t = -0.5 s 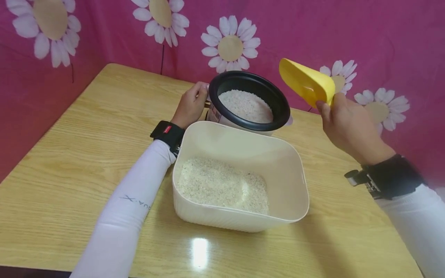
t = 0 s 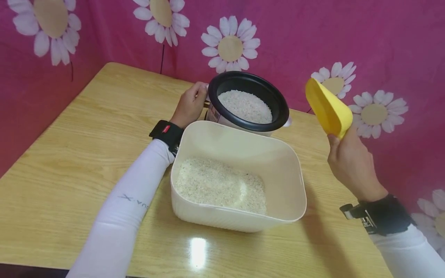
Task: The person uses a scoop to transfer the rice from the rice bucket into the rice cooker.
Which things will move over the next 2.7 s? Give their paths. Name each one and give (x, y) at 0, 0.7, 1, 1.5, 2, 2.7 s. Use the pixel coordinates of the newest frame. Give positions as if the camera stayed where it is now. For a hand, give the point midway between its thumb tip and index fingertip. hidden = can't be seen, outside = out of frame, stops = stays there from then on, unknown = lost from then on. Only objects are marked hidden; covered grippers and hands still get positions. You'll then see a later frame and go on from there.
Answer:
yellow plastic scoop: (330, 109) (300, 145) (297, 146) (291, 147) hidden hidden
right hand: (334, 133) (307, 164) unknown

